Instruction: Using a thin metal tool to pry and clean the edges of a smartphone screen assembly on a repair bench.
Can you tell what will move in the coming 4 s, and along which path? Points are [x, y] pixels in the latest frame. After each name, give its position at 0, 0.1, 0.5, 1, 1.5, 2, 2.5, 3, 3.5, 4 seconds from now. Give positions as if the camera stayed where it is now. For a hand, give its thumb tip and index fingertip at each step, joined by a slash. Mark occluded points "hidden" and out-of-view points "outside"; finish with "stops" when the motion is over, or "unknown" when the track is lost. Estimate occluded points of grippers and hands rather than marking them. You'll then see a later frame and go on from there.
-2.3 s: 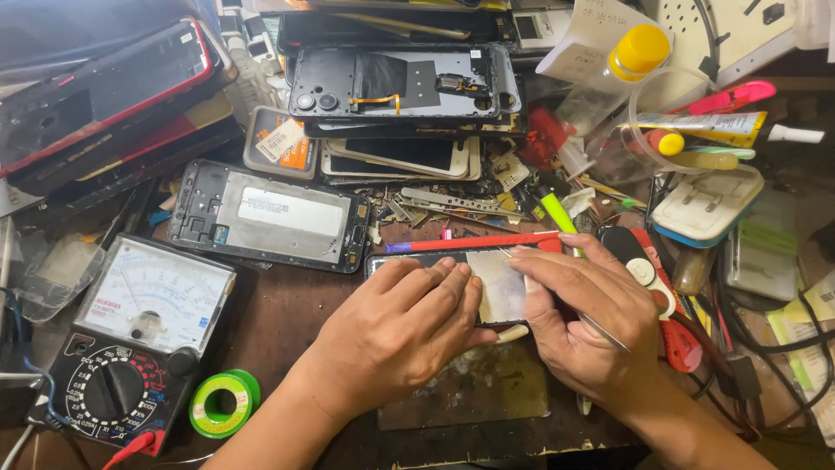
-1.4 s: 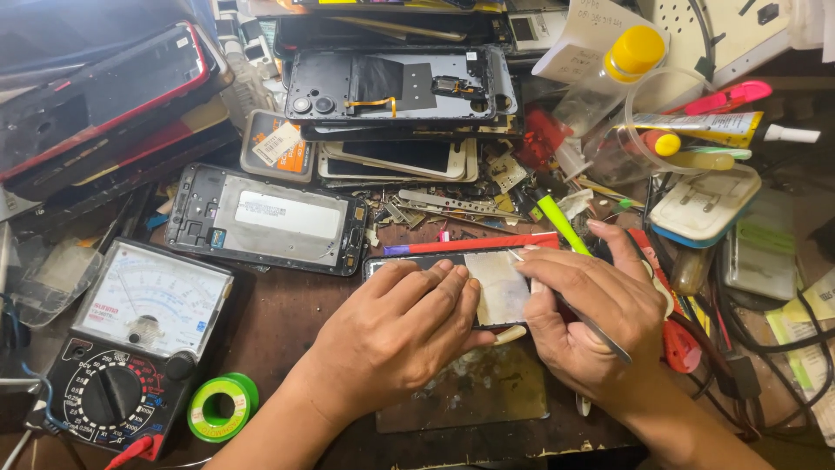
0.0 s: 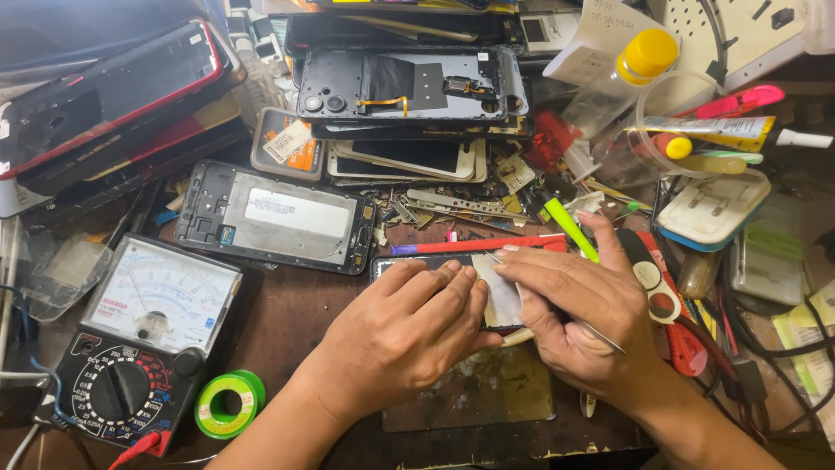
thin metal pry tool: [561, 305] [565, 308] [570, 308] [572, 311] [580, 317] [580, 316] [580, 314] [570, 309] [585, 315] [576, 312]
right hand: [528, 282]/[503, 272] [535, 286]/[509, 273] [533, 293]/[512, 274] [542, 287]/[518, 274] [560, 283]/[537, 273] [558, 284]/[536, 271] [555, 281]/[529, 272] [538, 286]/[512, 273] [555, 284]/[532, 274] [543, 284]/[519, 275]

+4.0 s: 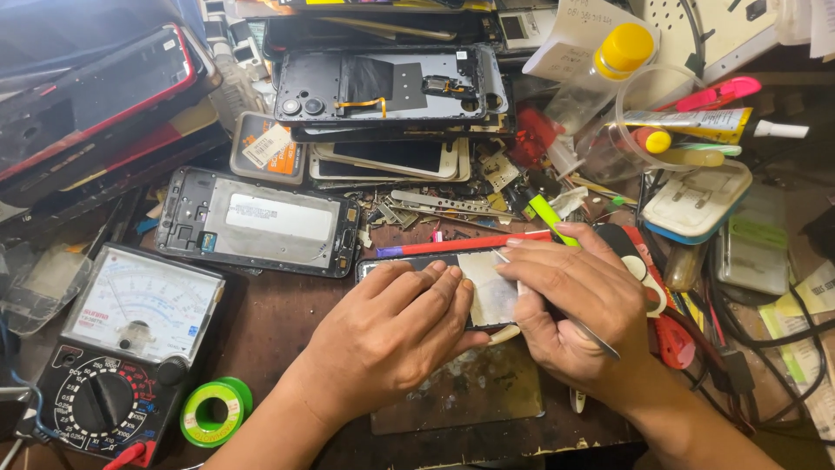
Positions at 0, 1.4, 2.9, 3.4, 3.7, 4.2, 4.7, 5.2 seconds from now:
thin metal pry tool: [558, 307] [551, 299] [610, 244] [533, 213] [535, 207] [542, 206] [550, 203] [541, 209]
right hand: [525, 279]/[501, 271] [517, 278]/[490, 267] [567, 246]/[546, 232] [496, 228]/[482, 236] [508, 222]/[488, 235] [517, 222]/[503, 232] [529, 219]/[514, 229] [509, 223]/[494, 234]

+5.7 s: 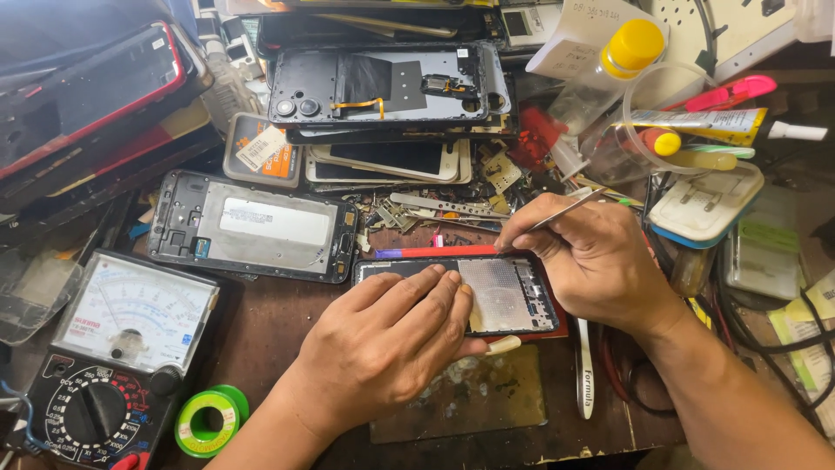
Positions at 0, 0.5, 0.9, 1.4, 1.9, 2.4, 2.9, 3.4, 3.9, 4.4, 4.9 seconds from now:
thin metal pry tool: [551, 219] [554, 213] [550, 213] [587, 198] [575, 225] [595, 219] [594, 211] [577, 218] [564, 229] [555, 229] [545, 235]
left hand: [492, 344]/[468, 294] [494, 342]/[469, 294] [494, 345]/[469, 294] [496, 363]/[469, 301] [456, 255]/[450, 230] [438, 202]/[423, 230] [430, 209]/[424, 189] [484, 370]/[471, 304] [488, 344]/[468, 297] stops
right hand: [521, 231]/[508, 241] [531, 226]/[518, 239] [515, 227]/[505, 242] [533, 210]/[514, 219] [518, 231]/[503, 228] [539, 221]/[529, 215] [545, 220]/[528, 226] [531, 236]/[517, 239] [515, 244]/[508, 244] [506, 244]/[495, 243] [514, 245]/[500, 251]

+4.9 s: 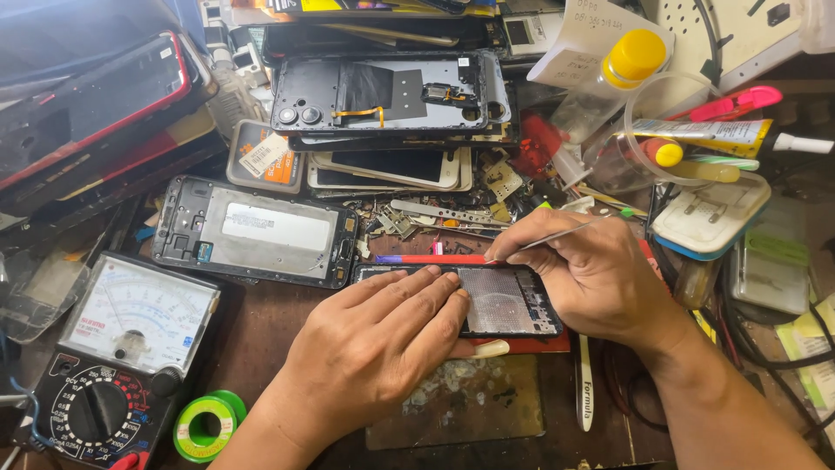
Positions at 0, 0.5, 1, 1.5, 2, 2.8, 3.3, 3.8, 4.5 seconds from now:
thin metal pry tool: [544, 240] [548, 240] [575, 221] [563, 232] [566, 236] [568, 233] [570, 227] [566, 229] [556, 242]
right hand: [514, 249]/[499, 256] [543, 247]/[523, 254] [540, 240]/[527, 247] [532, 245]/[522, 249] [538, 248]/[521, 253] [537, 242]/[522, 245] [537, 244]/[527, 247] [529, 247]/[522, 249] [554, 249]/[523, 251]

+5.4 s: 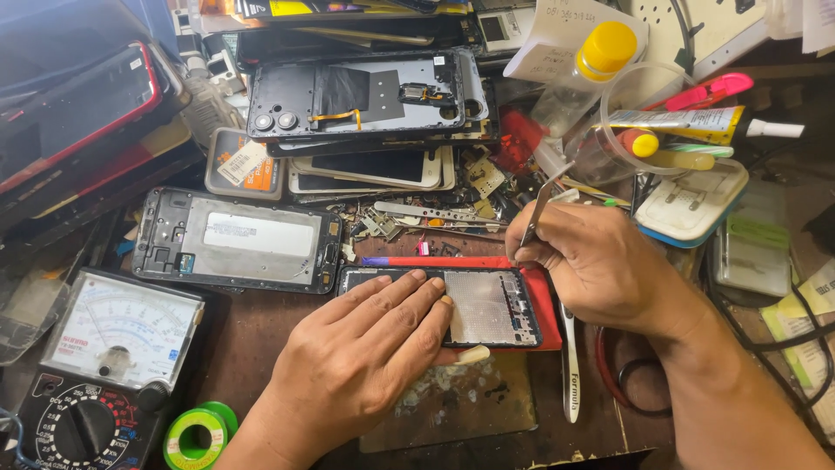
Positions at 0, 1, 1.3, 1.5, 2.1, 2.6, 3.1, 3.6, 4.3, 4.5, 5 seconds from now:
thin metal pry tool: [538, 211] [577, 211] [617, 202] [626, 198] [619, 212] [537, 276] [509, 263] [483, 270] [578, 283] [574, 278] [533, 327]
left hand: [459, 351]/[451, 306] [451, 357]/[450, 315] [449, 351]/[444, 315] [457, 342]/[444, 306] [454, 345]/[455, 323] [442, 366]/[456, 330] [447, 364]/[452, 329] [446, 364]/[456, 325] [439, 353]/[453, 329] [467, 373]/[447, 337] [422, 324]/[417, 332]
right hand: [534, 243]/[517, 250] [527, 233]/[514, 239] [556, 216]/[547, 220] [561, 210]/[548, 217] [555, 228]/[544, 224] [487, 281]/[482, 270] [461, 275]/[446, 260] [439, 278]/[421, 262] [562, 284]/[556, 270] [560, 278]/[559, 266] [522, 342]/[514, 322]

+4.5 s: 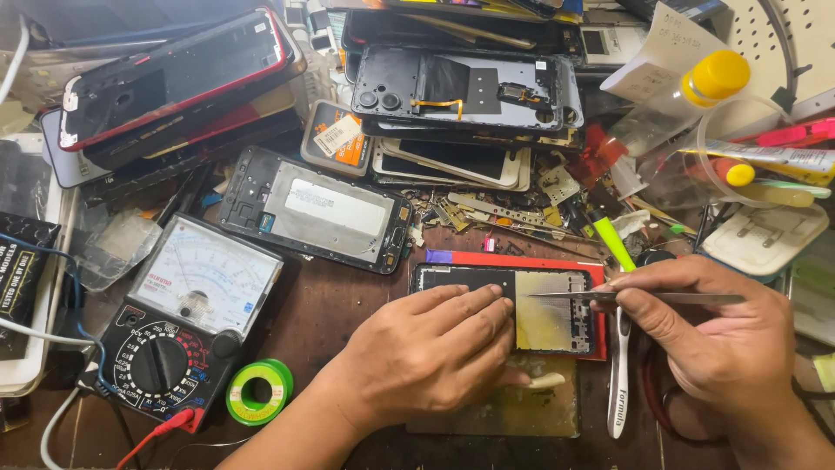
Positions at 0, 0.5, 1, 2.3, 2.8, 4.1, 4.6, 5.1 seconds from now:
thin metal pry tool: [635, 296] [591, 337] [610, 279] [549, 275] [546, 274] [537, 273] [526, 273] [521, 272]
left hand: [533, 370]/[510, 333] [499, 315]/[488, 323] [527, 342]/[450, 346] [502, 345]/[513, 321] [496, 349]/[516, 320] [510, 348]/[514, 321] stops
right hand: [620, 294]/[620, 282] [576, 351]/[573, 329] [587, 293]/[573, 273] [558, 282]/[539, 267] [550, 282]/[534, 268] [544, 284]/[529, 267] [535, 279]/[520, 265] [527, 277]/[512, 263]

